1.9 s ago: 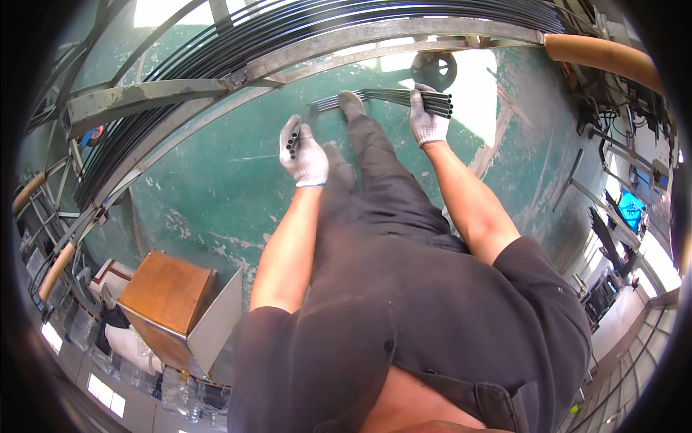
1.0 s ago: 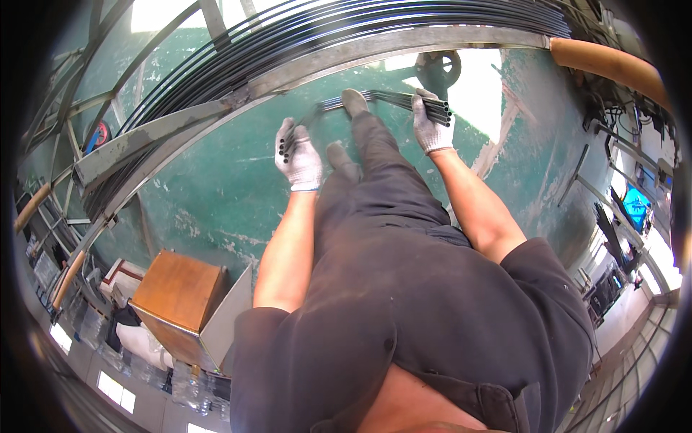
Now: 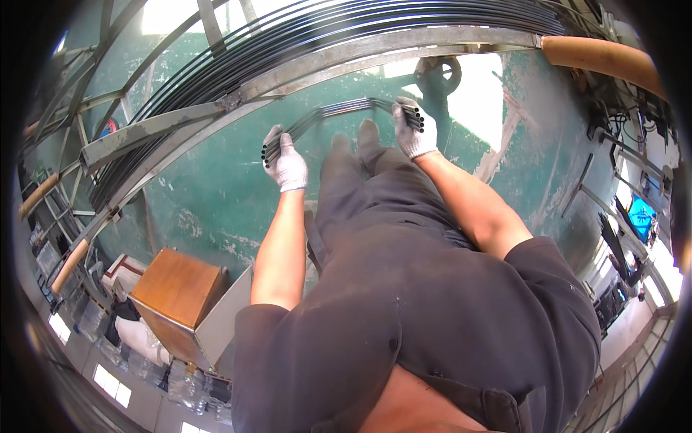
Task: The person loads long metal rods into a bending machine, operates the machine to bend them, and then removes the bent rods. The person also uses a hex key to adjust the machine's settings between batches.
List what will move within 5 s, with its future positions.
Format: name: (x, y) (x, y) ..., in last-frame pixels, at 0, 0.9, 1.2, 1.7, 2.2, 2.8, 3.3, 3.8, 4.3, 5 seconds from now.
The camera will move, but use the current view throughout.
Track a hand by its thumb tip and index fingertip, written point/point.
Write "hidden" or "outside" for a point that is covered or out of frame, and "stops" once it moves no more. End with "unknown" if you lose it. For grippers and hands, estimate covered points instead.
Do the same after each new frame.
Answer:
bundle of U-shaped metal rods: (346, 106) (354, 93) (348, 88) (379, 79) (385, 77) (384, 74) (385, 77) (338, 87) (340, 99) (487, 152)
left hand: (285, 135)/(277, 127) (290, 123)/(282, 115) (283, 122)/(278, 115) (283, 110)/(277, 109) (271, 110)/(269, 113) (271, 108)/(264, 106) (278, 113)/(272, 109) (277, 111)/(268, 106) (289, 97)/(285, 87) (439, 90)/(436, 85)
right hand: (396, 107)/(399, 101) (403, 103)/(404, 97) (394, 101)/(396, 97) (401, 97)/(405, 90) (423, 89)/(424, 89) (411, 87)/(415, 82) (408, 88)/(411, 83) (413, 98)/(415, 93) (419, 93)/(417, 93) (542, 179)/(538, 181)

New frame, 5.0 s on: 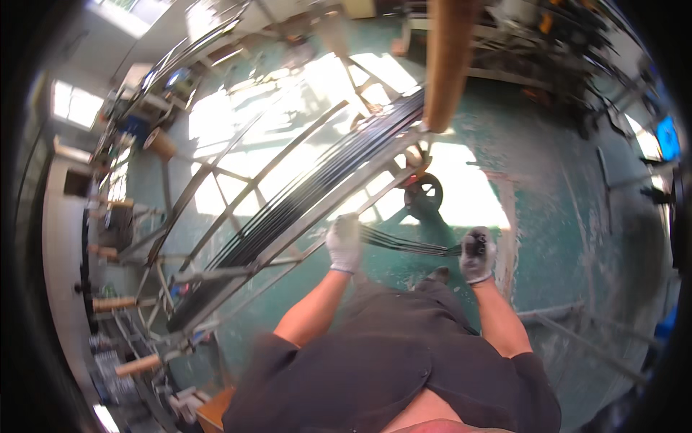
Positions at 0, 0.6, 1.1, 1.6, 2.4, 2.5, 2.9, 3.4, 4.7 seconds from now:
bundle of U-shaped metal rods: (405, 245) (558, 196) (628, 180) (643, 178) hidden hidden hidden hidden hidden
left hand: (355, 223)/(353, 220) (516, 192)/(512, 187) (623, 208)/(623, 209) (652, 127)/(650, 131) (646, 95)/(650, 101) (645, 98)/(650, 105) (650, 125)/(650, 130) (606, 141)/(606, 144) (593, 141)/(588, 143)
right hand: (466, 233)/(469, 236) (586, 178)/(590, 182) (643, 144)/(647, 149) (631, 213)/(635, 210) unknown

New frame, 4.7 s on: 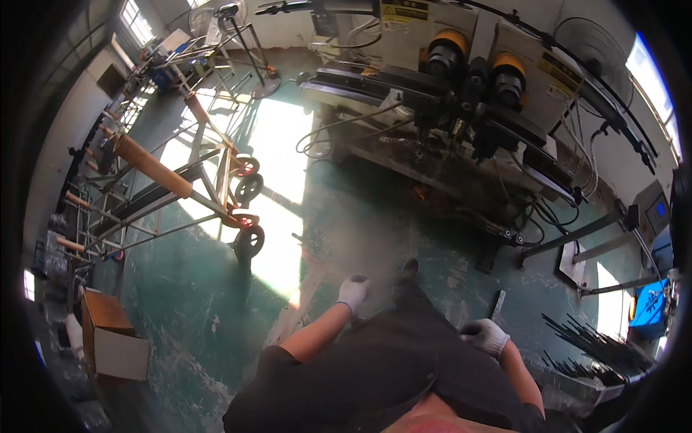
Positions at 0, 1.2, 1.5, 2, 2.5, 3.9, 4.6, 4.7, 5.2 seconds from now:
silver hex key: hidden hidden hidden outside outside (261, 5) (226, 13) (221, 7) outside
left hand: (370, 282)/(368, 281) (314, 205)/(317, 205) (297, 198)/(300, 198) (272, 181)/(272, 183) (303, 130)/(302, 133) (242, 79)/(245, 80) (238, 24)/(241, 25) (235, 14)/(238, 16) outside/(276, 3)
right hand: (461, 339)/(461, 335) (367, 193)/(372, 197) (343, 182)/(348, 185) (314, 72)/(318, 70) outside (275, 10)/(278, 8) (252, 15)/(256, 7) (265, 7)/(269, 0) (275, 6)/(280, 5)

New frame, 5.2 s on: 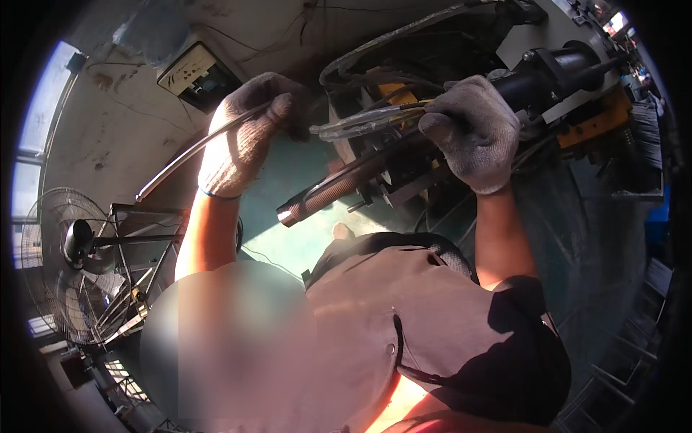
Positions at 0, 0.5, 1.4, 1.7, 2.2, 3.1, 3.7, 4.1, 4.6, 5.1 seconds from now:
silver hex key: (200, 144) (307, 85) (405, 51) (439, 76) (464, 103) (400, 91) (417, 105) (417, 103) (434, 105) (404, 105)
left hand: (297, 96)/(303, 99) (397, 114)/(394, 113) (383, 145)/(389, 131) (384, 145)/(392, 129) (389, 145)/(390, 128) (400, 70)/(428, 108) (434, 123)/(440, 133) (427, 125)/(431, 133) (428, 128)/(433, 134) (392, 107)/(438, 138)
right hand: (418, 126)/(439, 110) (431, 122)/(445, 108) (382, 56)/(399, 52) (399, 84)/(414, 72) (431, 93)/(441, 88) (465, 53)/(483, 53) (475, 68)/(496, 72) (463, 59)/(493, 71) (436, 67)/(454, 74) (426, 103)/(444, 100)

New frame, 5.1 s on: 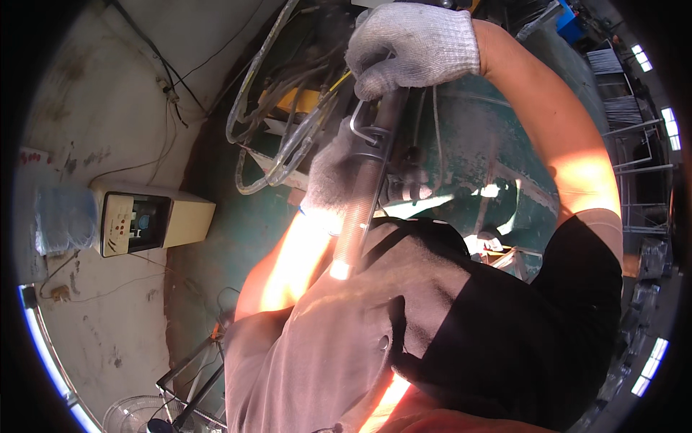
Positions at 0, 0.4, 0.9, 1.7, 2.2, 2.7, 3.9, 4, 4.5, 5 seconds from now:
silver hex key: (361, 104) (353, 112) (353, 116) (367, 38) (364, 111) (356, 132) (373, 96) (364, 96) (401, 68) (426, 57)
left hand: (341, 114)/(391, 109) (345, 116)/(389, 116) (348, 111)/(401, 118) (352, 115)/(401, 122) (350, 113)/(388, 100) (359, 125)/(389, 116) (357, 129)/(357, 120) (353, 128)/(351, 120) (356, 122)/(354, 118) (356, 129)/(352, 118)
right hand: (370, 89)/(377, 75) (367, 91)/(363, 81) (366, 97)/(361, 85) (388, 42)/(389, 36) (388, 96)/(395, 85) (378, 102)/(383, 88) (358, 96)/(359, 80) (322, 109)/(325, 89) (295, 212)/(289, 172) (324, 206)/(318, 170)

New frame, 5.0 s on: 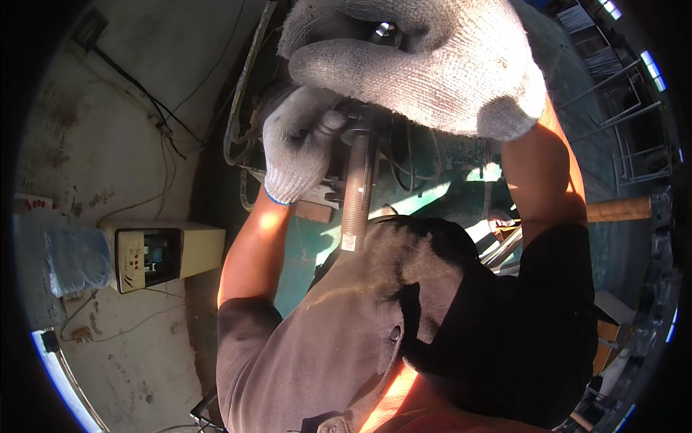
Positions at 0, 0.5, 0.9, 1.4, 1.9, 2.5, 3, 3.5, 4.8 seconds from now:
silver hex key: (383, 32) (336, 82) (349, 67) (363, 52) (350, 82) (340, 72) (350, 81) (349, 89) (390, 97)
black stop collar with thin guide bar: (362, 124) (362, 124) (362, 124) (362, 124) (362, 124) (362, 124) (394, 107) (426, 106) (426, 114)
left hand: (341, 116)/(336, 108) (336, 111)/(327, 108) (333, 117)/(327, 115) (343, 115)/(333, 125) (346, 113)/(335, 126) (310, 112)/(344, 108) (323, 107)/(365, 103) (342, 98)/(380, 100) (340, 98)/(376, 105)
right hand: (310, 152)/(302, 129) (321, 119)/(297, 83) (324, 40)/(318, 23) outside (356, 36)/(372, 25) (325, 32)/(350, 28) (359, 62)/(378, 42) (372, 68)/(371, 65) (408, 100)/(391, 88)

